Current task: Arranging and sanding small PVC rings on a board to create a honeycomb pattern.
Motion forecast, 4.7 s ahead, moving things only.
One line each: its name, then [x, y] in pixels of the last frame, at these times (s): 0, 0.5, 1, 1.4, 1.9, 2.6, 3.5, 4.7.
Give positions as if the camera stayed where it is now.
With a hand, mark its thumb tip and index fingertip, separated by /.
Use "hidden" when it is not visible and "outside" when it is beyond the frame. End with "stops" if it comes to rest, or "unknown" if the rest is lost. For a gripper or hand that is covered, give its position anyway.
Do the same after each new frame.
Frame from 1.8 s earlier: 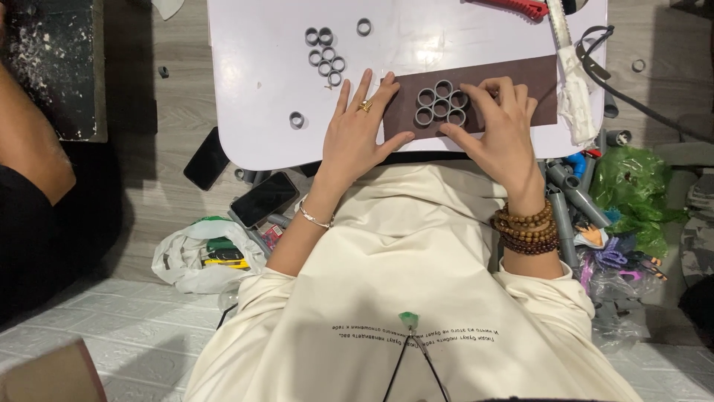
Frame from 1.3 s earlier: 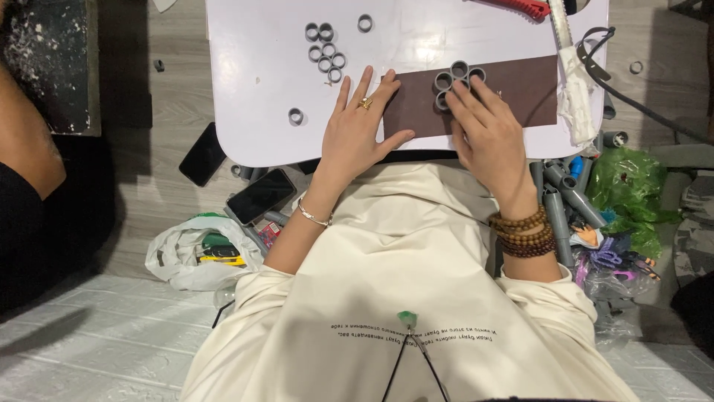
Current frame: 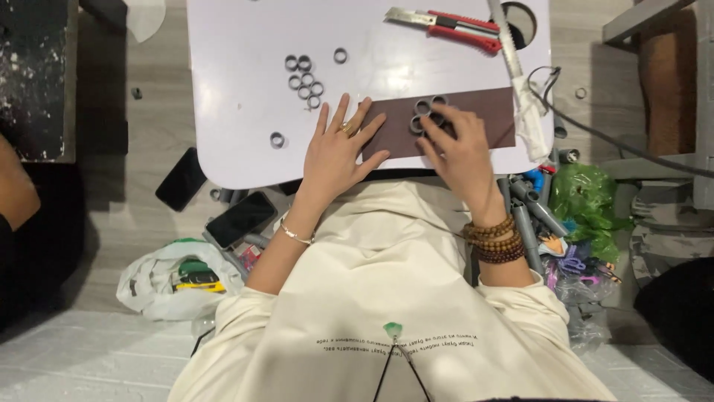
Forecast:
flower-shaped cluster of gray PVC rings: [431, 116] [429, 112] [429, 109] [427, 108] [427, 114] [431, 116] [428, 105] [446, 108]
left hand: [390, 153]/[386, 117] [389, 148]/[393, 119] [384, 143]/[399, 118] [388, 144]/[398, 119] [388, 144]/[399, 119] [390, 143]/[388, 109] [390, 144]/[381, 101] [391, 144]/[382, 102]
right hand: [421, 135]/[421, 119] [420, 134]/[421, 113] [419, 132]/[418, 108] [419, 130]/[418, 108] [420, 137]/[415, 113] [422, 138]/[417, 118] [422, 124]/[420, 101] [440, 126]/[438, 105]

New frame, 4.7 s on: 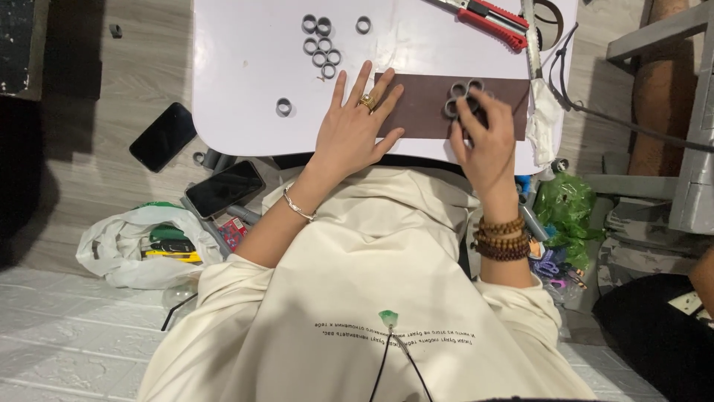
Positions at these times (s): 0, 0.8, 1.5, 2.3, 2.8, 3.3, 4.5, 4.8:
flower-shaped cluster of gray PVC rings: [466, 100] [451, 101] [434, 108] [440, 105] [433, 95] [424, 94] [430, 108] [430, 108]
left hand: [404, 131]/[402, 85] [404, 130]/[399, 80] [405, 130]/[393, 77] [405, 134]/[393, 80] [404, 134]/[394, 80] [405, 134]/[395, 79] [488, 11]/outside [483, 4]/outside
right hand: [456, 118]/[460, 96] [442, 119]/[442, 99] [425, 131]/[425, 104] [433, 127]/[430, 105] [425, 118]/[422, 94] [416, 119]/[410, 95] outside [489, 9]/outside

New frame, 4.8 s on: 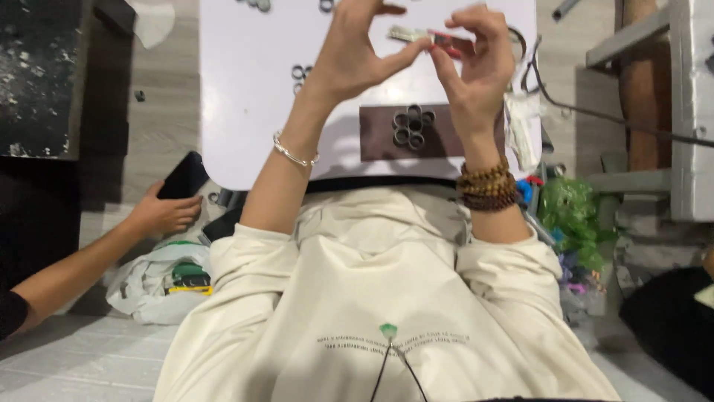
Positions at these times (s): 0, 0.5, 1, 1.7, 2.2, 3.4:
black smartphone: hidden hidden hidden hidden [524, 270] [496, 250]
left hand: [430, 37]/outside [428, 18]/outside [426, 28]/[423, 9] [425, 25]/[422, 6] [327, 71]/[329, 52] [412, 196]/[421, 179]
right hand: [434, 40]/[457, 16] [435, 24]/[453, 10] [448, 12]/outside [443, 3]/outside [331, 201]/[322, 151] [487, 279]/[514, 254]

